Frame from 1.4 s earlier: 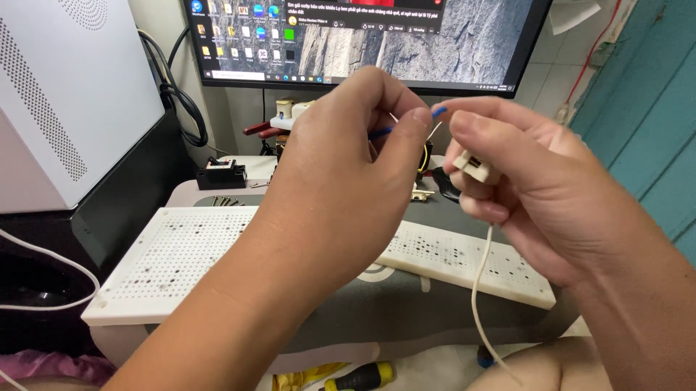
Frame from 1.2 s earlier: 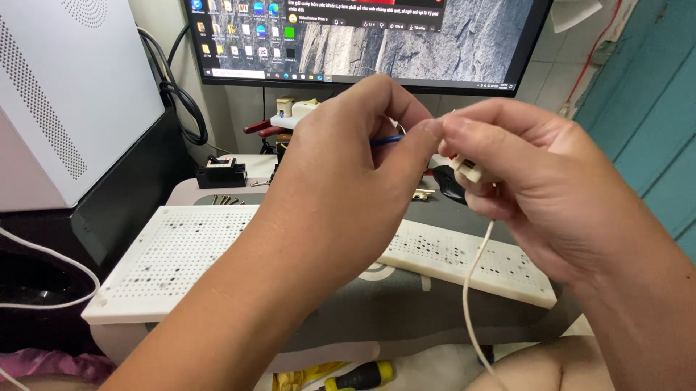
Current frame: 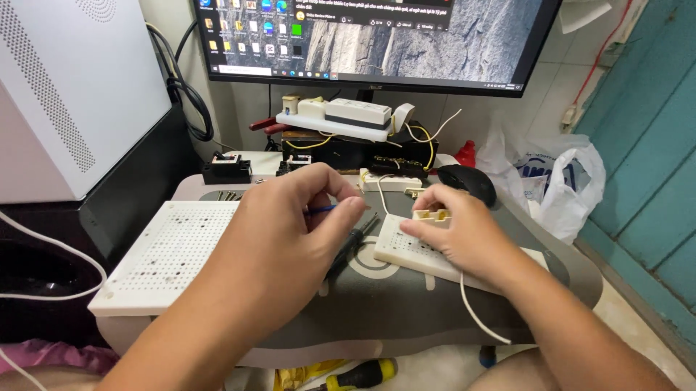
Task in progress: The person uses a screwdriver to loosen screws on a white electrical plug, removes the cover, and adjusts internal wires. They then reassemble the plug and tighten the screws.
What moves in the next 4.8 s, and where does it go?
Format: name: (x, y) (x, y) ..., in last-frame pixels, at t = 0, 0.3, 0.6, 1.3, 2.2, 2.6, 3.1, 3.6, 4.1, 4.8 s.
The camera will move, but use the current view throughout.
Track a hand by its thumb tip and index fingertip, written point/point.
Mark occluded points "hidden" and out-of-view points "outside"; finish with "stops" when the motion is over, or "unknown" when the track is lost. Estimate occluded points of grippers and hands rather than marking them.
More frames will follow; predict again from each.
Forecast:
blue wire: (329, 207) (332, 209) (360, 204) (375, 198) (385, 174) (396, 185) (367, 164) (391, 161) (445, 132) (401, 175)
left hand: (355, 203)/(356, 226) (361, 203)/(360, 229) (391, 192)/(384, 205) (399, 192)/(396, 213) (410, 165)/(410, 183) (416, 175)/(419, 192) (388, 146)/(396, 157) (420, 139)/(436, 143) (444, 137)/(455, 152) (436, 151)/(427, 179)
right hand: (403, 227)/(418, 217) (398, 237)/(404, 214) (390, 224)/(381, 205) (425, 194)/(430, 243) (427, 167)/(418, 188) (432, 176)/(428, 189) (452, 139)/(413, 147) (446, 131)/(417, 132) (455, 127)/(440, 130) (438, 140)/(416, 160)

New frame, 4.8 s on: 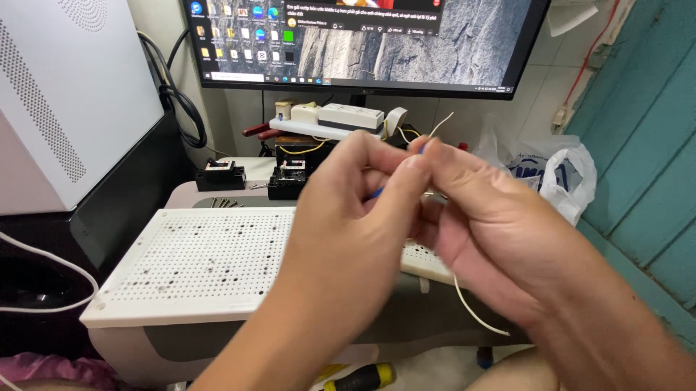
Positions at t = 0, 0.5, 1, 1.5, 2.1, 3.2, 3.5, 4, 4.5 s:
blue wire: (389, 182) (340, 204) (353, 193) (408, 161) hidden (416, 158) (422, 144) (425, 138) hidden
cream electrical plug with white wire: (412, 230) (412, 230) (428, 197) (461, 164) (456, 154) (455, 157) (466, 145) (472, 141) (453, 168)
left hand: (423, 159)/(415, 186) (375, 189)/(375, 213) (385, 175)/(384, 190) (435, 152)/(434, 172) (427, 139)/(412, 157) (414, 154)/(418, 170) (427, 141)/(426, 157) (428, 139)/(435, 159) (412, 158)/(417, 177)
right hand: (426, 147)/(405, 167) (407, 254)/(406, 212) (432, 203)/(419, 196) (472, 167)/(445, 151) (463, 173)/(456, 146) (463, 178)/(463, 151) (473, 163)/(462, 133) (477, 161)/(465, 134) (459, 187)/(463, 162)

